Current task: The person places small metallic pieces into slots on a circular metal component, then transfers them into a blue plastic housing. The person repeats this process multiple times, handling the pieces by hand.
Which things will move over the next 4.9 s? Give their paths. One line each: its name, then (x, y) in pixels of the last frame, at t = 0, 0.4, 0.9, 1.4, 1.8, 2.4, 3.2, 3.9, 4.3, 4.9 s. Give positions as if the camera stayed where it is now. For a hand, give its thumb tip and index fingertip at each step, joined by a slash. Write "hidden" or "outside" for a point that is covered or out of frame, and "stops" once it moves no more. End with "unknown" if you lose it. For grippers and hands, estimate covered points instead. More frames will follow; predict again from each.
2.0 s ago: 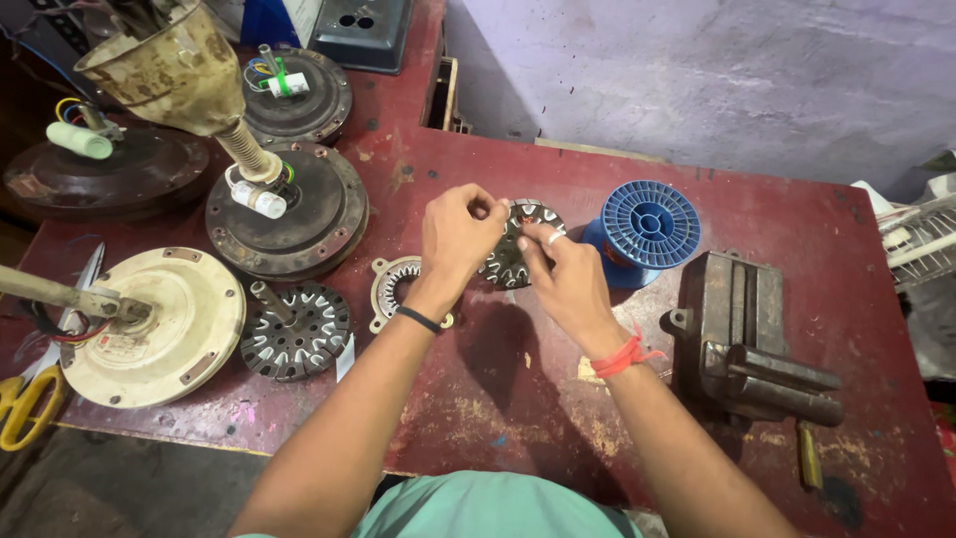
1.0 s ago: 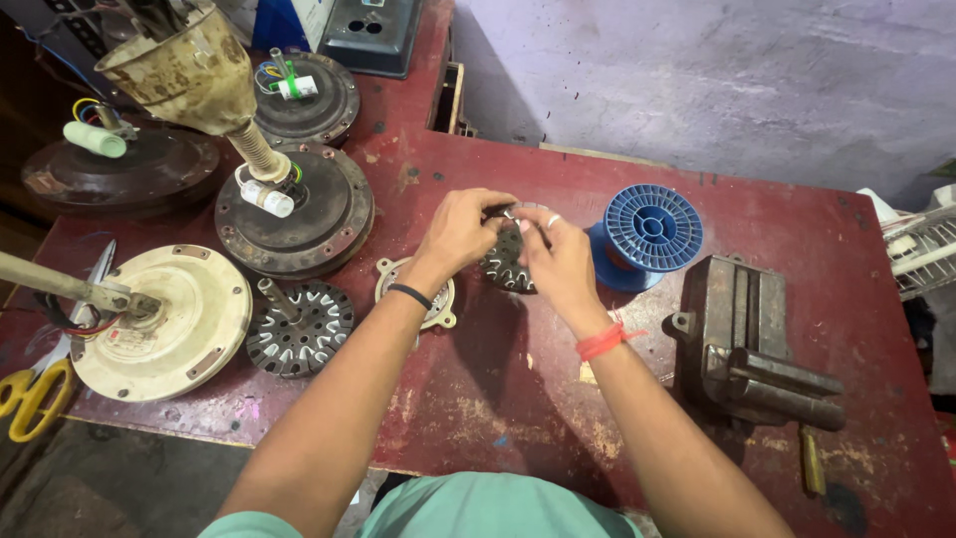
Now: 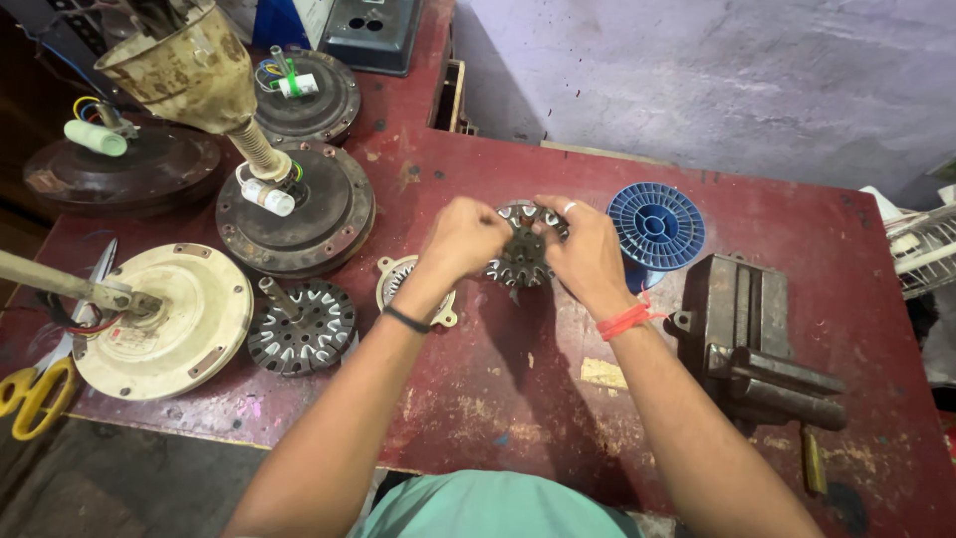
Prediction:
left hand: (500, 234)/(502, 237) (526, 247)/(506, 257) (524, 236)/(525, 244) (509, 315)/(516, 317) (539, 267)/(524, 265) (549, 206)/(547, 215) (499, 182)/(511, 184) (508, 207)/(521, 200) (525, 197)/(541, 191) (533, 285)/(533, 279)
right hand: (542, 227)/(538, 200) (534, 227)/(534, 199) (548, 231)/(544, 199) (553, 229)/(550, 198) (549, 229)/(549, 197) (558, 234)/(563, 200) (549, 233)/(562, 213) stops

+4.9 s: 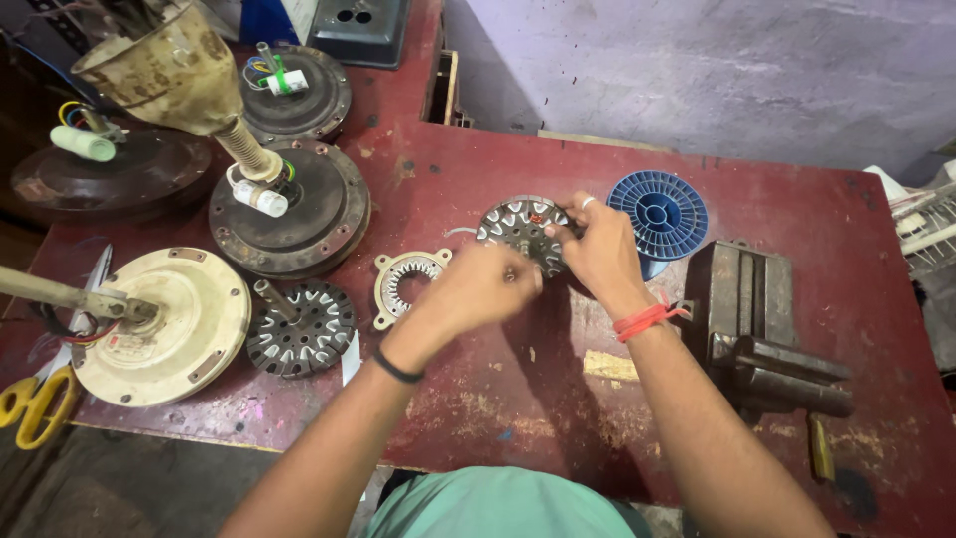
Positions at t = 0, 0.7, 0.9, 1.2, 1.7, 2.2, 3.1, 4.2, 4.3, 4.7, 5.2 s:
blue plastic wire spool: (650, 224) (650, 224) (650, 224) (650, 224) (650, 224) (650, 224) (649, 218) (669, 208) (670, 210) (664, 213) (659, 208)
left hand: (532, 278)/(532, 271) (534, 218)/(522, 191) (527, 213)/(524, 188) (525, 212)/(525, 190) (520, 213)/(517, 193) (521, 211)/(517, 191) (599, 269)/(596, 240) (543, 304)/(528, 319) (545, 305)/(528, 320) (549, 303)/(531, 318) (546, 300)/(531, 312)
right hand: (552, 226)/(561, 205) (542, 228)/(545, 222) (534, 230)/(537, 232) (546, 307)/(552, 307) (532, 273)/(549, 248) (526, 229)/(532, 225) (692, 197)/(700, 188) (649, 232)/(676, 195) (645, 230)/(679, 188) (639, 235)/(664, 197) (637, 233)/(662, 197)

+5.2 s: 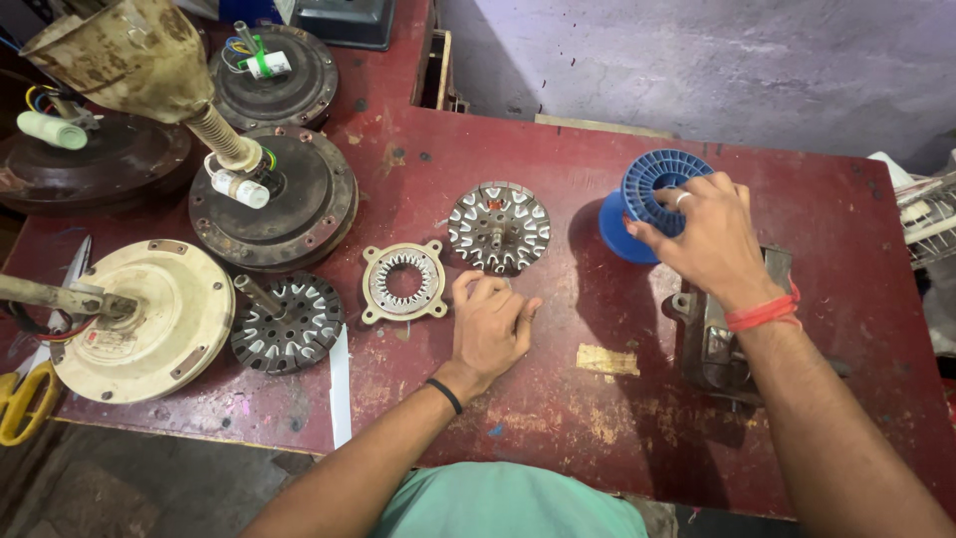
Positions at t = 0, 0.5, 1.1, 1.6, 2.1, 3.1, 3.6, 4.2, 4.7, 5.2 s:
left hand: (536, 302)/(522, 315) (527, 303)/(530, 293) (528, 300)/(531, 290) (531, 280)/(529, 267) (510, 214)/(511, 204) (530, 180)/(528, 172) (512, 157)/(510, 151) (497, 171)/(511, 181) (500, 180)/(514, 167) (505, 180)/(519, 175)
right hand: (633, 232)/(660, 194) (637, 238)/(658, 198) (635, 248)/(655, 212) (632, 251)/(650, 213) (660, 252)/(651, 217) (660, 253)/(649, 217) (659, 248)/(653, 215) (529, 181)/(532, 176) (520, 158)/(521, 164) (519, 201)/(514, 196)

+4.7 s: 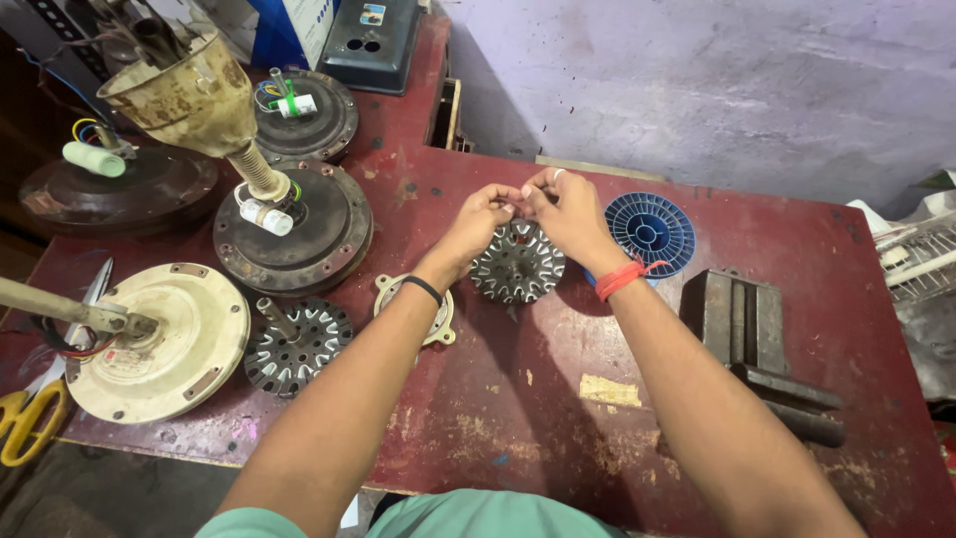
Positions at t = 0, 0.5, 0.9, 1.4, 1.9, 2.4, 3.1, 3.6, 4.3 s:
left hand: (509, 209)/(522, 198) (514, 209)/(527, 204) (513, 211)/(527, 212) (516, 211)/(520, 214) (510, 213)/(515, 218) (536, 231)/(524, 221) (532, 236)/(529, 222) (532, 242)/(528, 228) (504, 220)/(523, 223)
right hand: (528, 189)/(529, 194) (527, 225)/(524, 221) (517, 235)/(518, 230) (531, 225)/(527, 224) (530, 230)/(529, 234) (536, 290)/(549, 281) (535, 260)/(539, 264) (559, 336)/(562, 329) (542, 212)/(544, 219)

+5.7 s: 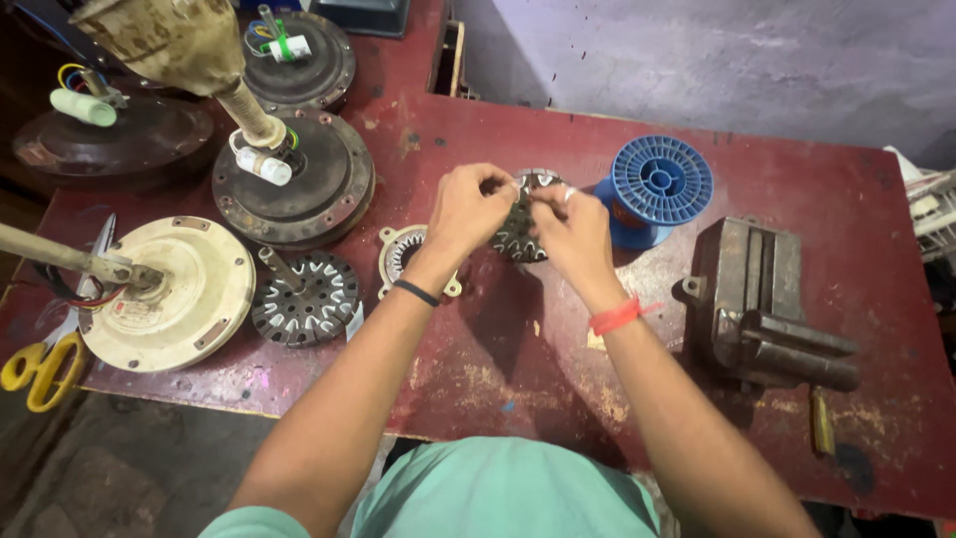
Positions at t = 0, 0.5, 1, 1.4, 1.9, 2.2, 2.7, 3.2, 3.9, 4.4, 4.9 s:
round slotted metal stator with copper winding: (526, 217) (525, 215) (526, 214) (529, 215) (518, 200) (518, 199) (522, 201) stops
left hand: (509, 186)/(505, 183) (491, 185)/(500, 183) (533, 211)/(522, 215) (520, 205)/(520, 208) (521, 234)/(522, 238) (538, 282)/(536, 287) (533, 192)/(527, 197) (531, 280)/(529, 285) (535, 190)/(530, 200) (528, 135)/(530, 136) (507, 188)/(512, 192)
right hand: (535, 203)/(530, 198) (534, 197)/(527, 190) (529, 276)/(524, 248) (547, 209)/(545, 168) (531, 200)/(545, 167) (530, 200)/(546, 164) (544, 195)/(543, 161) (531, 203)/(546, 167) (548, 196)/(545, 163) (530, 203)/(552, 162) (530, 203)/(547, 166)

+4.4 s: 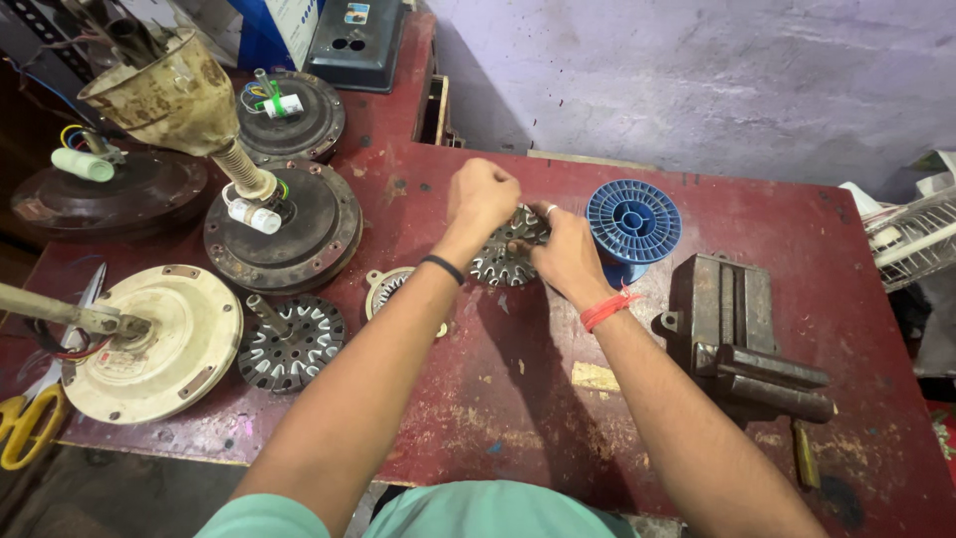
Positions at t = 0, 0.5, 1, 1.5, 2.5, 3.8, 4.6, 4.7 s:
blue plastic wire spool: (627, 230) (627, 230) (627, 230) (627, 230) (619, 233) (629, 254) stops
left hand: (508, 183)/(510, 184) (489, 233)/(494, 236) (522, 231)/(501, 248) (508, 255)/(508, 257) (469, 338)/(474, 331) (475, 302)/(485, 304) (501, 267)/(499, 288) (507, 265)/(506, 288)
right hand: (512, 246)/(531, 208) (511, 246)/(526, 212) (517, 241)/(526, 208) (516, 245)/(529, 214) (586, 259)/(619, 211) (613, 283)/(627, 231) (618, 282)/(642, 245) (636, 281)/(629, 240)

